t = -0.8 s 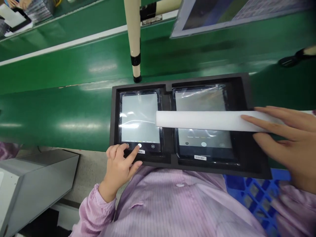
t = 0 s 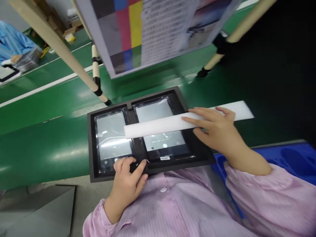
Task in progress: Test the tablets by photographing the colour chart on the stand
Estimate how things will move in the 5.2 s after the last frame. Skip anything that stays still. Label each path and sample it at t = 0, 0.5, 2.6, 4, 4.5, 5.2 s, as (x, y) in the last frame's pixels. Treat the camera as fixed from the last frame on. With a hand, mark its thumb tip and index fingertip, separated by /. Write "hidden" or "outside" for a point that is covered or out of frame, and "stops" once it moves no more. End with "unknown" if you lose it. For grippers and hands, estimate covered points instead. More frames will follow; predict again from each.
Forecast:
white foam strip: (190, 120) (273, 137) (236, 124) stops
black tablet: (113, 140) (113, 140) (115, 139) (132, 138) (174, 107) (165, 108)
left hand: (142, 172)/(144, 161) (167, 161)/(167, 148) (111, 165)/(103, 153) (96, 176)/(93, 150) (142, 165)/(115, 129) (165, 150)/(109, 131)
right hand: (197, 122)/(185, 119) (267, 136)/(254, 128) (203, 139)/(203, 127) (187, 163)/(181, 123) (232, 120)/(194, 110) (217, 124)/(181, 117)

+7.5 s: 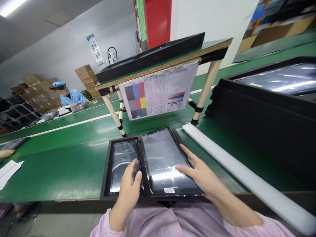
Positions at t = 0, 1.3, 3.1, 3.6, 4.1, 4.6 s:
black tablet: (164, 162) (157, 137) (163, 156) (165, 161) stops
left hand: (139, 170)/(137, 159) (161, 168)/(125, 148) (140, 159)/(137, 151) (147, 161)/(144, 154) stops
right hand: (173, 160)/(179, 144) (190, 142)/(164, 141) (187, 138)/(186, 121) (182, 142)/(176, 136) (183, 141)/(178, 135) (181, 142)/(176, 135)

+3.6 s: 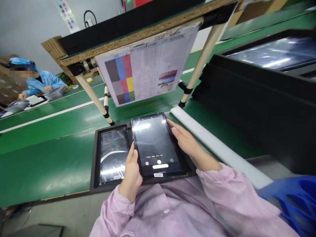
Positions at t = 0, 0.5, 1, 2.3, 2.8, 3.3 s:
left hand: (137, 148)/(133, 141) (138, 148)/(136, 141) (138, 147)/(135, 142) (111, 156)/(111, 150) (118, 159)/(121, 152) (114, 154)/(113, 145)
right hand: (172, 126)/(166, 120) (173, 125)/(168, 118) (170, 126)/(165, 119) (166, 141)/(159, 141) (171, 142)/(164, 143) unknown

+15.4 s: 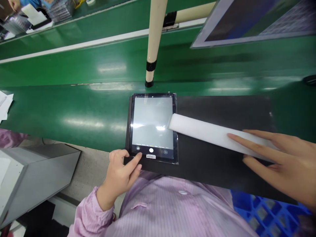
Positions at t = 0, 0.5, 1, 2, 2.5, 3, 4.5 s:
white foam strip: (249, 142) (267, 150) outside hidden hidden hidden hidden
black tablet: (153, 127) (153, 127) (153, 127) (181, 127) outside outside (267, 143)
left hand: (136, 162)/(140, 154) (157, 167)/(161, 156) (153, 162)/(155, 144) (153, 150)/(150, 127) outside/(225, 132) (274, 184)/(245, 148) (222, 174)/(207, 130)

